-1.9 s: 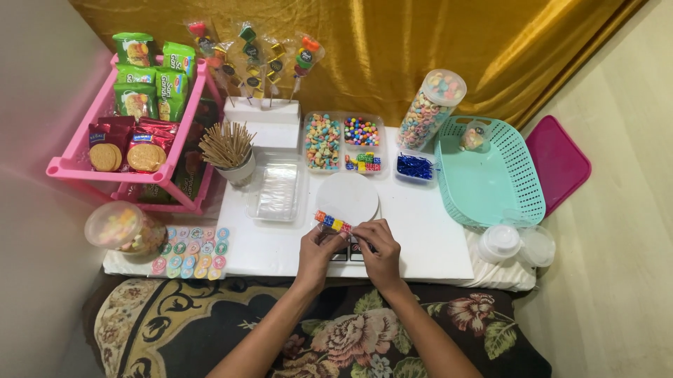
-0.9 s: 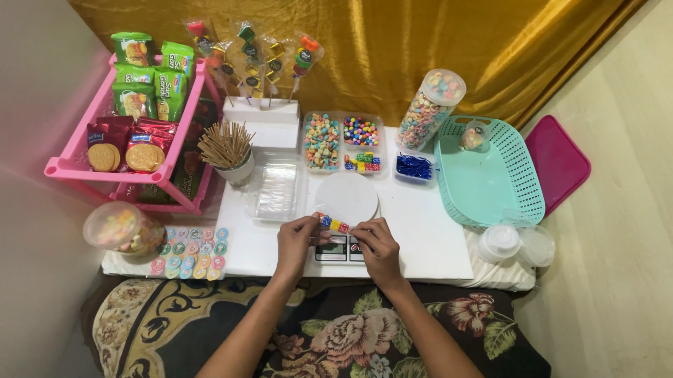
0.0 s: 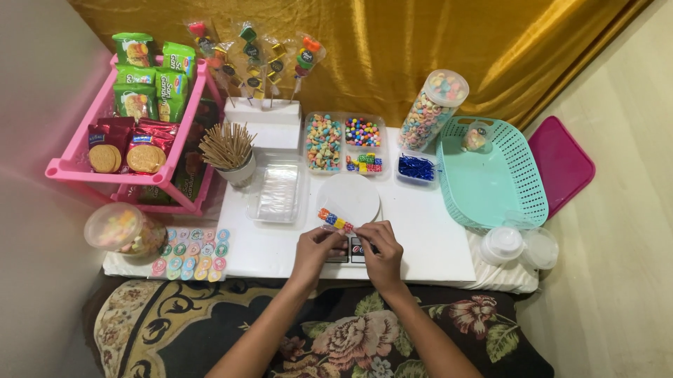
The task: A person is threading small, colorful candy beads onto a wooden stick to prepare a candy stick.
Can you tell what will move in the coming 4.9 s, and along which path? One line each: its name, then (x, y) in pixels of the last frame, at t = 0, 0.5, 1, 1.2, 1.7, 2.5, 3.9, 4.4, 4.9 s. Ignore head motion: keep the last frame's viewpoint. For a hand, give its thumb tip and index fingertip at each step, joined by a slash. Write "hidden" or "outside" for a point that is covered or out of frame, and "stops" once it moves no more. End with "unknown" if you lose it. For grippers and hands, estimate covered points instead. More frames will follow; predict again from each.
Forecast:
wrapped candy bead stick: (336, 220) (332, 221) (336, 220) (339, 219) (338, 219) (344, 218) (356, 223) stops
left hand: (346, 234)/(344, 235) (346, 235)/(349, 235) (348, 239)/(349, 236) (356, 242)/(355, 238) (350, 238)/(355, 238) (351, 241)/(353, 235) (354, 245)/(352, 241) (355, 245)/(352, 243) (360, 245)/(356, 243)

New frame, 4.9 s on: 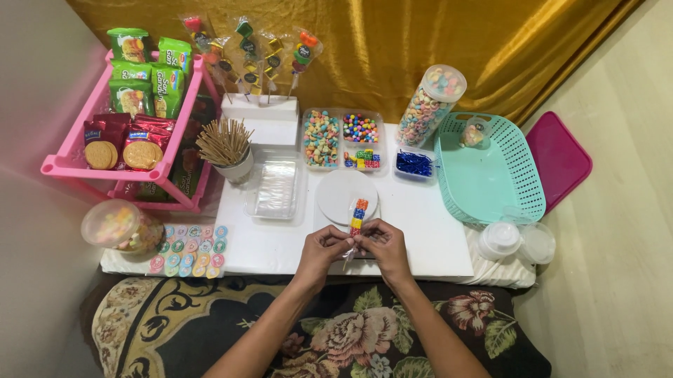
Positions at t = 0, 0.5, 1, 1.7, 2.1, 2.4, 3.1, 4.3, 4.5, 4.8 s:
wrapped candy bead stick: (357, 219) (357, 220) (345, 212) stops
blue twist tie: hidden hidden hidden (416, 171) (423, 176) (430, 174) (351, 239) stops
left hand: (359, 242)/(355, 240) (354, 243)/(350, 240) (344, 234)/(340, 232) (347, 237)/(343, 234) (348, 238)/(344, 235) (347, 238)/(344, 236) (348, 241)/(343, 235) (345, 238)/(338, 228) stops
right hand: (353, 236)/(359, 233) (353, 239)/(359, 235) (382, 214)/(381, 205) (417, 174)/(415, 171) (428, 170)/(425, 167) (436, 168)/(433, 165) (362, 236)/(361, 237) (361, 235)/(360, 236) (363, 234)/(360, 236) (366, 232)/(363, 234)

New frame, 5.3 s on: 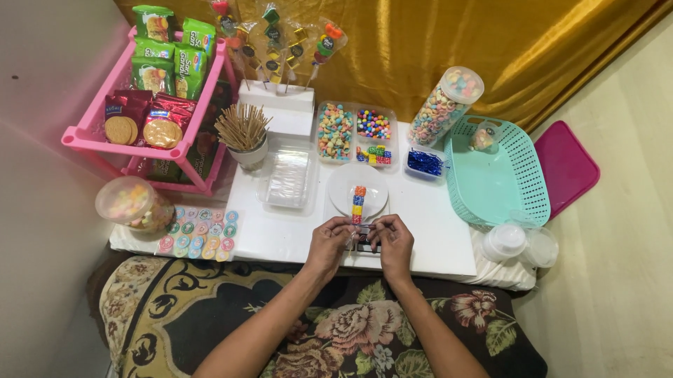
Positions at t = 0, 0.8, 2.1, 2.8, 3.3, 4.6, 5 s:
wrapped candy bead stick: (357, 207) (382, 233) (355, 212) (377, 230) (385, 241) (354, 215) (358, 217)
blue twist tie: (361, 225) (371, 250) (358, 234) (365, 247) (368, 251) (356, 234) (359, 235)
left hand: (353, 228)/(352, 220) (368, 248)/(368, 244) (354, 230)/(352, 227) (365, 248)/(357, 243) (372, 254)/(362, 247) (352, 235)/(349, 230) (356, 234)/(355, 230)
right hand: (379, 221)/(374, 225) (386, 226)/(371, 226) (363, 228)/(362, 231) (369, 231)/(364, 235) (374, 246)/(368, 243) (358, 231)/(359, 233) (360, 231)/(362, 224)

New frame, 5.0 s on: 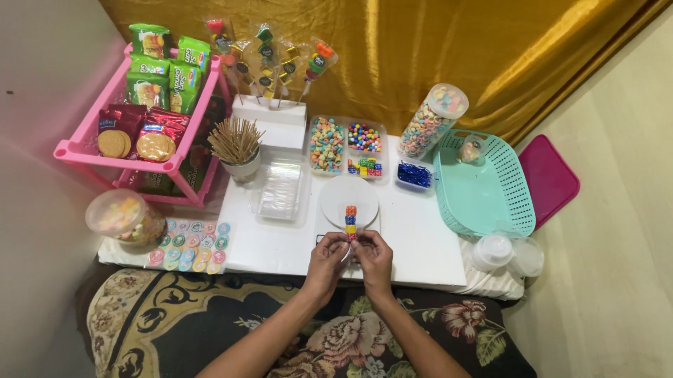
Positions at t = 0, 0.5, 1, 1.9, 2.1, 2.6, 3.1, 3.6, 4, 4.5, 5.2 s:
wrapped candy bead stick: (350, 226) (352, 225) (348, 226) (363, 215) (360, 213) stops
left hand: (348, 243)/(347, 239) (352, 243)/(351, 240) (345, 235)/(347, 235) (395, 322)/(419, 318) (397, 295)/(392, 297) (332, 225)/(330, 256) (303, 214)/(305, 237) (236, 234)/(221, 222) (232, 231)/(222, 223) (228, 231)/(226, 223) (223, 228)/(224, 221)
right hand: (351, 239)/(354, 233) (351, 240)/(354, 231) (350, 239)/(355, 230) (366, 227)/(368, 223) (364, 224)/(365, 222) (375, 223)/(368, 222) (382, 219)/(371, 220) (384, 222)/(371, 222) (383, 219)/(370, 221) (382, 220)/(369, 221) (378, 221)/(367, 222)

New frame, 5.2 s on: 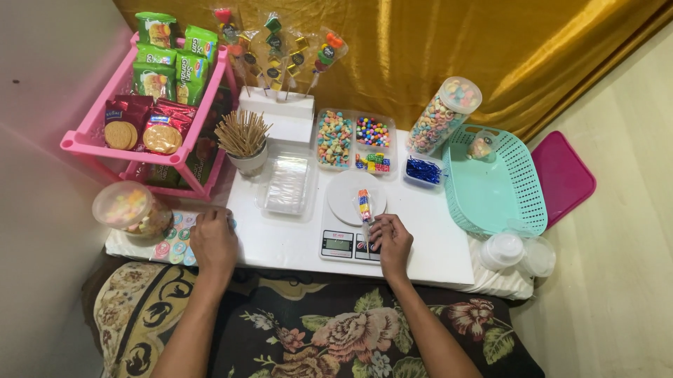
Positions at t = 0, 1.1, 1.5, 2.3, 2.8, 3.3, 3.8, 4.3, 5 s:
round light blue sticker: hidden (226, 212) (255, 212) (343, 218) (369, 202) (372, 199) stops
left hand: (227, 224)/(229, 217) (230, 219)/(232, 208) (254, 217)/(249, 206) (337, 225)/(339, 219) (365, 214)/(370, 207) (362, 207)/(365, 202) stops
right hand: (385, 220)/(374, 220) (384, 219)/(373, 219) (385, 218)/(374, 219) (352, 228)/(353, 216) (369, 212)/(371, 205) (367, 203)/(370, 199) stops

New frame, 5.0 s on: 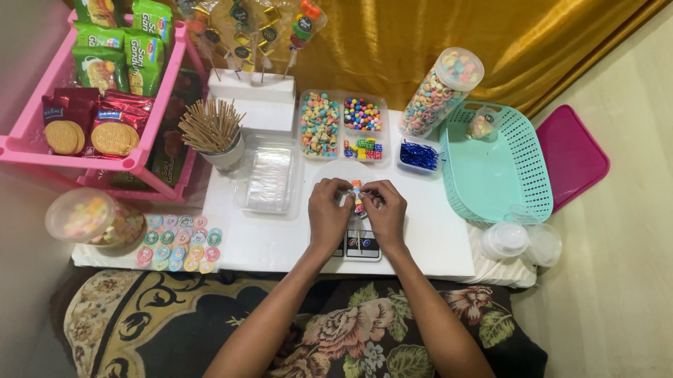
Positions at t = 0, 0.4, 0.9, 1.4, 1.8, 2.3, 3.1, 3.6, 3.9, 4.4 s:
wrapped candy bead stick: (359, 201) (359, 200) (359, 200) (357, 200) (356, 200) (355, 202) (295, 78) (279, 70) stops
round light blue sticker: (356, 192) (358, 192) (359, 192) (357, 193) (356, 194) (356, 196) (295, 72) (278, 65) stops
left hand: (352, 198)/(352, 191) (353, 194)/(348, 188) (352, 193)/(348, 191) (353, 189)/(343, 194) (355, 227)/(338, 235) (356, 233)/(349, 229) (292, 111)/(294, 107) (279, 99)/(283, 94) stops
right hand: (359, 197)/(359, 192) (360, 196)/(359, 192) (358, 196)/(361, 195) (357, 199)/(362, 197) (359, 199)/(364, 199) (370, 195)/(368, 199) (404, 192)/(390, 190) stops

